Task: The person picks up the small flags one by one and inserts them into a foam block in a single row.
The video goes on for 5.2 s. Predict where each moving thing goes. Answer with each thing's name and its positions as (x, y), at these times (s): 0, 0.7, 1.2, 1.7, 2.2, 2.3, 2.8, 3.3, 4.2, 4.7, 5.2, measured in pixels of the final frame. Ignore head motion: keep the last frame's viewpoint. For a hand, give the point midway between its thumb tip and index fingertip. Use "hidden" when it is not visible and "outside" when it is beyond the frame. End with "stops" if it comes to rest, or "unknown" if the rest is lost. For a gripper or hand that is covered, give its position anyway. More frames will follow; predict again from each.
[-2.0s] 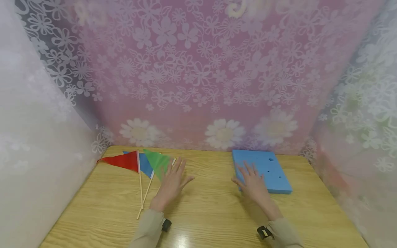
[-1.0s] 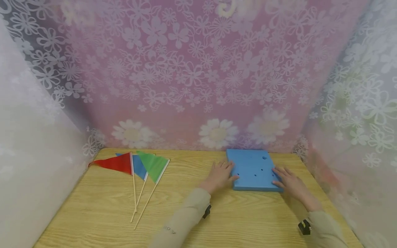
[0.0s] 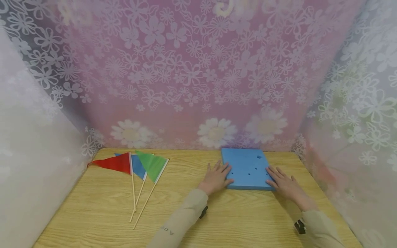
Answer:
blue foam block: (247, 169) (240, 170) (235, 171) (229, 171) (221, 172) (219, 172) (214, 173) (209, 176) (206, 181) stops
right hand: (269, 176) (262, 177) (257, 178) (251, 178) unknown

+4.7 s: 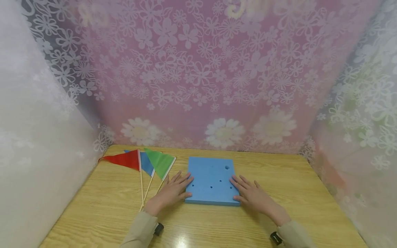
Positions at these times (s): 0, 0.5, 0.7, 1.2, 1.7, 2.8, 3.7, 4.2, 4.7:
small green flag: (162, 163) (162, 163) (162, 163) (162, 163) (163, 163) (168, 148) (195, 134) (220, 131) (227, 136)

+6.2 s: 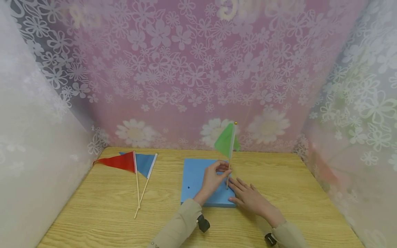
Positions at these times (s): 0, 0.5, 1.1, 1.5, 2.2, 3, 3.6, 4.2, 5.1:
left hand: (235, 167) (236, 169) (236, 168) (235, 168) (236, 167) (236, 170) (237, 169) (233, 166) (179, 155)

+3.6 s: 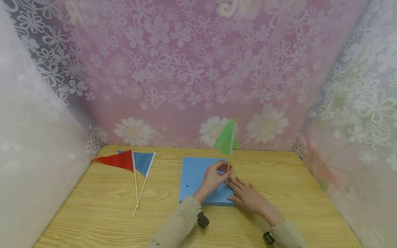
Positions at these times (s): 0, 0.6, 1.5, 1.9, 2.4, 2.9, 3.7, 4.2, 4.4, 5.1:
small blue flag: (144, 162) (144, 162) (144, 162) (144, 162) (144, 162) (145, 161) (155, 145) (168, 136) (174, 132) (198, 132)
left hand: (236, 168) (233, 165) (178, 154) (156, 163) (150, 180) (151, 180) (163, 166) (179, 156) (187, 153) (209, 156)

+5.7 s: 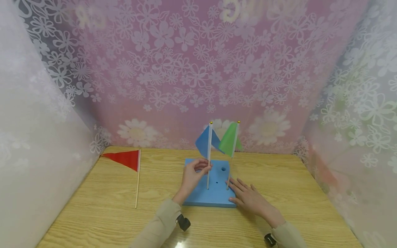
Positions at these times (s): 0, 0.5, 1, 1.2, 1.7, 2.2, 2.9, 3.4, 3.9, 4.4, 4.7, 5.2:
small red flag: (128, 159) (128, 159) (128, 159) (128, 159) (128, 159) (128, 159) (128, 159) (133, 158) (135, 153) (144, 138) (152, 131) (169, 126)
left hand: (214, 165) (216, 166) (215, 165) (209, 163) (178, 158) (151, 162) (143, 177) (142, 180) (144, 174) (156, 163) (166, 158) (182, 155)

